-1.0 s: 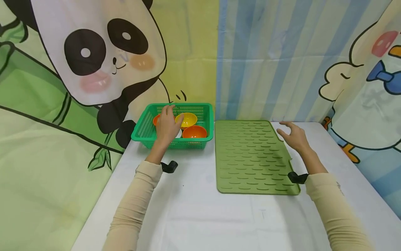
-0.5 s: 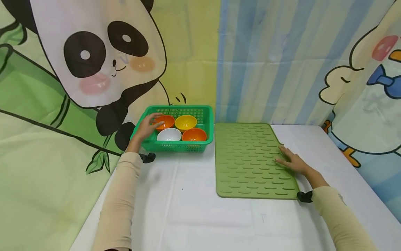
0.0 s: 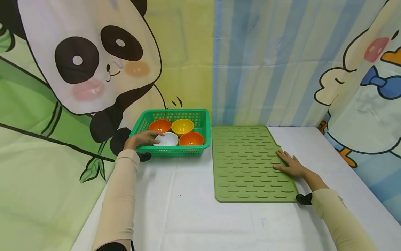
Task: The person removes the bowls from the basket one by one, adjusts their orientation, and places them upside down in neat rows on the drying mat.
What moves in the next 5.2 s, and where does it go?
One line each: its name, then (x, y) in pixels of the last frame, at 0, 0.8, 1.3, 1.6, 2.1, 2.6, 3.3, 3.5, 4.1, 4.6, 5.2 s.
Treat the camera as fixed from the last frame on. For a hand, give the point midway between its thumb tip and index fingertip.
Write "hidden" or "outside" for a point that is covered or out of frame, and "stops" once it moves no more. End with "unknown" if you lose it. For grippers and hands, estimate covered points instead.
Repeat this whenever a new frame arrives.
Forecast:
white bowl: (166, 139) (167, 139) (168, 135) (169, 127) (214, 134) (230, 154) (229, 149) (232, 148) (229, 149) (228, 149) (228, 146)
left hand: (159, 140) (159, 142) (157, 137) (157, 126) (195, 136) (212, 153) (211, 146) (212, 145) (214, 145) (213, 145) (214, 137)

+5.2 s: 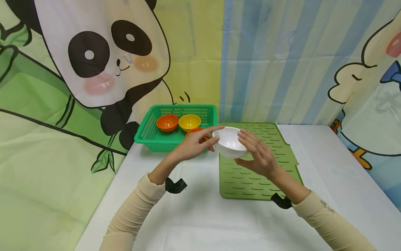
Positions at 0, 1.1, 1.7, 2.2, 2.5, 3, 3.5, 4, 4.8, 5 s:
white bowl: (231, 142) (234, 136) (234, 137) (230, 144) (230, 149) (230, 155) (229, 159) stops
left hand: (220, 134) (216, 142) (217, 145) (218, 147) (218, 149) (220, 154) (222, 159) stops
right hand: (236, 150) (240, 139) (239, 138) (236, 140) (235, 142) (236, 146) (234, 151) (232, 152) (234, 149) (235, 146)

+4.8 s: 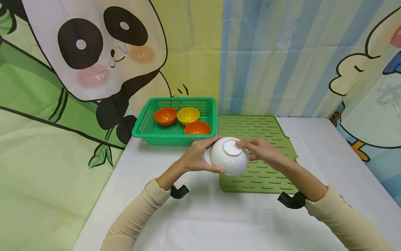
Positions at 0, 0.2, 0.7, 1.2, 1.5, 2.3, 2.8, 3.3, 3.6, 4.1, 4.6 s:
white bowl: (229, 155) (229, 155) (229, 154) (235, 148) (242, 132) (249, 109) (240, 122) (238, 130) stops
left hand: (223, 155) (223, 154) (223, 153) (229, 147) (238, 132) (247, 109) (238, 122) (235, 130) stops
right hand: (235, 144) (236, 142) (236, 148) (241, 141) (249, 125) (258, 104) (248, 118) (245, 126) stops

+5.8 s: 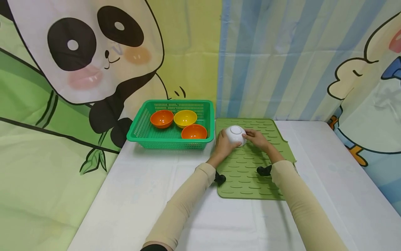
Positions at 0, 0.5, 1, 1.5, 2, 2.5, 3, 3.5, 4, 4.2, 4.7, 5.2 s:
orange bowl: (162, 119) (162, 119) (162, 119) (162, 119) (162, 119) (161, 120) (162, 122) (162, 123) (160, 117) (160, 110) (178, 101) (205, 121)
left hand: (231, 136) (225, 169) (169, 96) (159, 109) (156, 119) (156, 121) (153, 128) (153, 124) (150, 115) (150, 109) (168, 100) (192, 118)

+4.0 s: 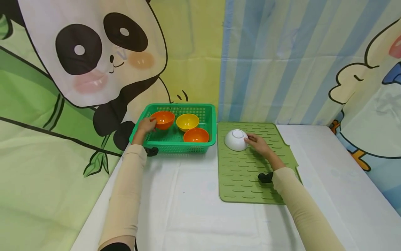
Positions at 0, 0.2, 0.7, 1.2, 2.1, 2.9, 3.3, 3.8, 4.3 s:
orange bowl: (162, 120) (162, 113) (181, 104) (208, 124) (224, 147) (225, 142) (227, 140) (227, 143) (228, 144)
left hand: (153, 119) (153, 112) (171, 103) (195, 121) (210, 143) (211, 138) stops

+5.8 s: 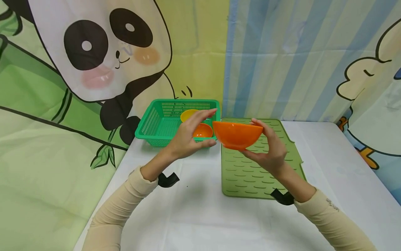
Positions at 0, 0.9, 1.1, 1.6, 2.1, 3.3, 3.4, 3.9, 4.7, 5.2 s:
orange bowl: (237, 135) (235, 129) (233, 132) (231, 147) (229, 154) (230, 159) (231, 159) (230, 152) (230, 150) (239, 138)
left hand: (215, 126) (219, 138) (218, 138) (220, 144) (223, 151) (225, 158) (225, 157) (225, 151) (225, 149) (235, 137)
right hand: (247, 135) (248, 130) (246, 131) (239, 140) (238, 145) (238, 149) (238, 148) (237, 141) (234, 143) (243, 131)

